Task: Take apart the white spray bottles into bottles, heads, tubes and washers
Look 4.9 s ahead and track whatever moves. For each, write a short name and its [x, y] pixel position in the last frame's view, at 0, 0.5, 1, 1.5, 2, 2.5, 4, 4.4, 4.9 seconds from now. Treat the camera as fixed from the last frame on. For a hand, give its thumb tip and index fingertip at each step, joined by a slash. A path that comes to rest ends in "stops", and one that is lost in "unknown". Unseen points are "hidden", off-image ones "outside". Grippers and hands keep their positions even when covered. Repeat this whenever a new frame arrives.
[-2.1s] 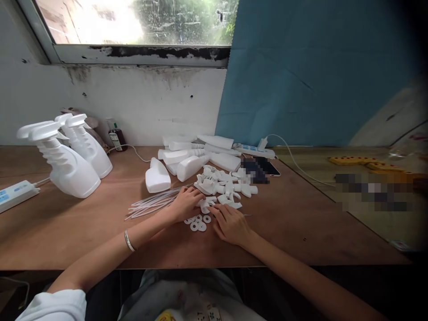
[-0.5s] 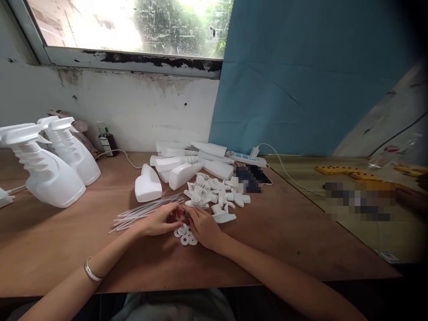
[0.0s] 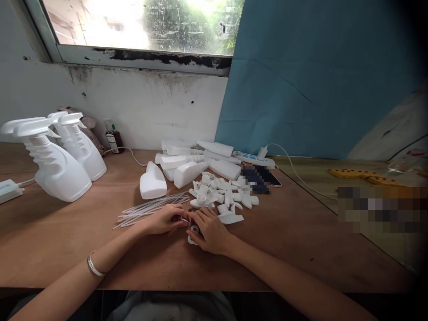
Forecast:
right hand: [189, 232]/[186, 218] [189, 227]/[188, 216] [195, 221]/[188, 214] [193, 224]/[187, 219] [191, 224]/[192, 223] [194, 221]/[190, 219] [191, 224]/[190, 221] stops

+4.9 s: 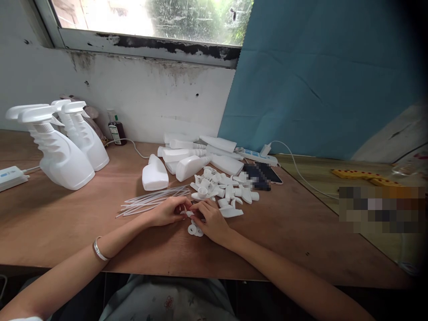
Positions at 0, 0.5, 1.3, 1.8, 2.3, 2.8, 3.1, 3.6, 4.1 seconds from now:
white plastic bottle: [66, 165] [66, 165] [66, 165] [66, 165] [66, 165] [67, 161] [66, 160] [125, 154] [157, 178]
white trigger spray head: [37, 115] [37, 115] [37, 115] [37, 115] [37, 115] [36, 114] [36, 114] [166, 161] [219, 211]
left hand: [188, 217]/[190, 211] [191, 218]/[191, 210] [191, 224]/[194, 210] [192, 217]/[193, 205] [102, 147]/[87, 137] [80, 163]/[48, 162] [85, 158]/[50, 163] [131, 164]/[120, 155] [158, 189]/[166, 193]
right hand: [193, 215]/[191, 212] [192, 216]/[191, 212] [191, 221]/[188, 214] [192, 217]/[190, 216] [192, 218]/[190, 221] [194, 217]/[192, 220] [194, 217]/[192, 221] [195, 214]/[198, 201] [204, 211]/[216, 196]

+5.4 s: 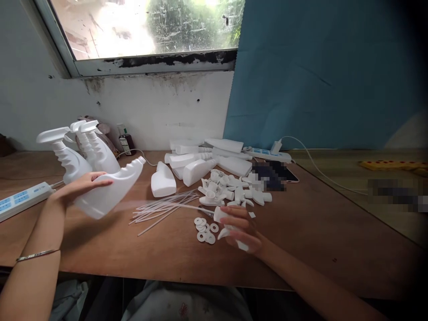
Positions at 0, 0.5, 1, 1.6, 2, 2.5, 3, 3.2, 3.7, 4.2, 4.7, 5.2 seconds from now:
white plastic bottle: [107, 191] [142, 174] [148, 168] stops
white trigger spray head: [233, 228] [219, 231] [218, 232] [209, 235] [209, 228] [208, 236] [205, 231] [205, 230] [219, 214] [222, 218] [215, 224] [213, 224]
thin white dip tube: [171, 205] [147, 226] [150, 226] [144, 243] [148, 247] [147, 250] [145, 248] [141, 248] [156, 222] [145, 206] hidden hidden
bunch of thin white tubes: [164, 208] [164, 208] [164, 208] [164, 208] [164, 208] [164, 208] [164, 208] [164, 208] [168, 205] [171, 202] [167, 204] [165, 205]
left hand: [124, 172]/[119, 179] [143, 168]/[142, 171] [147, 162]/[144, 161] [198, 230]/[207, 216] [202, 228]/[205, 223] [203, 234]/[200, 236] [199, 231]/[193, 240] [196, 237]/[196, 245] [200, 207]/[206, 205] [198, 198]/[199, 187] [164, 213]/[154, 203] [153, 212]/[154, 210]
right hand: [225, 231]/[227, 234] [221, 238]/[225, 230] [219, 236]/[218, 230] [210, 238]/[206, 236] [206, 232]/[209, 217] [204, 240]/[197, 222] [201, 242]/[195, 223] [201, 246]/[197, 226] [208, 217]/[209, 203] [209, 218]/[211, 204] [204, 225]/[203, 211] [203, 225]/[202, 212]

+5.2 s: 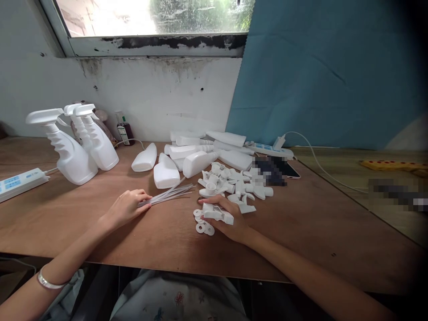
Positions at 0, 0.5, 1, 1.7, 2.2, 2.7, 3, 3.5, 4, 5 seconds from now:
white trigger spray head: [217, 214] [217, 214] [219, 209] [187, 185] [192, 195] [192, 199] [194, 204] stops
bunch of thin white tubes: [164, 196] [168, 195] [145, 205] stops
small clear-handled screwdriver: hidden hidden hidden [205, 202] [207, 207] [212, 238] [215, 231] [211, 224] [216, 220] [219, 207]
white ring washer: hidden hidden hidden [180, 183] [188, 194] [189, 199] [192, 204] [191, 203] [192, 208] [193, 205]
left hand: [151, 203]/[152, 201] [167, 203]/[169, 193] [195, 217]/[202, 197] [187, 187]/[186, 183] [193, 200]/[191, 194] [194, 204]/[191, 196] [195, 210]/[193, 200] stops
right hand: [203, 217]/[203, 204] [204, 218]/[204, 204] [206, 216]/[207, 201] [213, 203]/[210, 206] [210, 207]/[207, 207] [214, 231]/[207, 232] [209, 230]/[213, 232] [207, 224]/[204, 226] [209, 220]/[208, 219] [216, 210]/[220, 205]

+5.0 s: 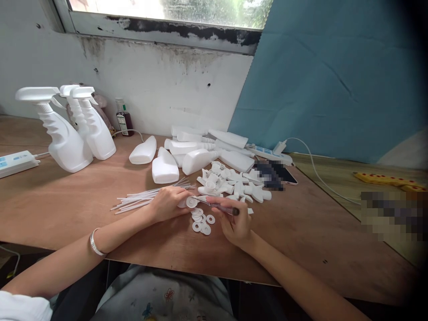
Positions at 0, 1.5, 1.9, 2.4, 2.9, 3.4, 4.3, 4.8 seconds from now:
white trigger spray head: [192, 202] [193, 205] [193, 205] [194, 205] [194, 202] [193, 202] [190, 194] [192, 193]
small clear-handled screwdriver: [219, 207] [222, 196] [221, 194] [223, 191] [222, 191] [222, 191] [217, 199] [225, 202]
white ring washer: [191, 202] [192, 205] [192, 207] [193, 206] [191, 202] [191, 202] [195, 212] [197, 212]
left hand: [194, 208]/[194, 198] [190, 206]/[195, 198] [190, 206]/[196, 199] [191, 207]/[198, 198] [193, 207]/[192, 197] [192, 208]/[190, 197] [189, 200]/[188, 193] [192, 200]/[190, 188]
right hand: [216, 210]/[222, 205] [218, 201]/[224, 196] [217, 197]/[224, 193] [222, 187]/[230, 186] [223, 187]/[228, 188] [223, 187]/[229, 188] [218, 193]/[224, 192] [226, 196]/[231, 194]

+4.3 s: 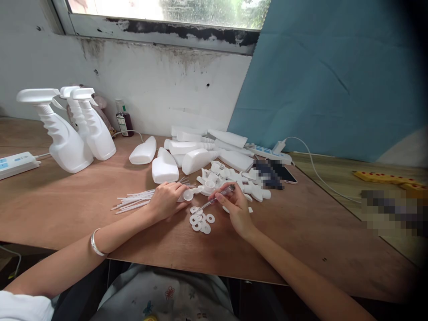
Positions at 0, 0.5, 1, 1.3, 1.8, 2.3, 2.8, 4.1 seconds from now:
white trigger spray head: [190, 193] [192, 192] [212, 192] [213, 188] [211, 191] stops
small clear-handled screwdriver: [217, 198] [224, 201] [227, 204] [227, 203] [231, 206] [210, 203] [221, 188] hidden
left hand: [189, 199]/[187, 192] [192, 199]/[190, 187] [214, 197]/[213, 186] [215, 198]/[211, 186] [203, 195]/[198, 179] [81, 149]/[44, 139] [208, 216]/[207, 206] [208, 180]/[206, 178]
right hand: [217, 192]/[223, 191] [225, 194]/[230, 192] [228, 197]/[233, 195] [229, 197]/[233, 194] [223, 192]/[221, 194] [208, 204]/[208, 204] [224, 191]/[221, 190] [217, 204]/[211, 198]

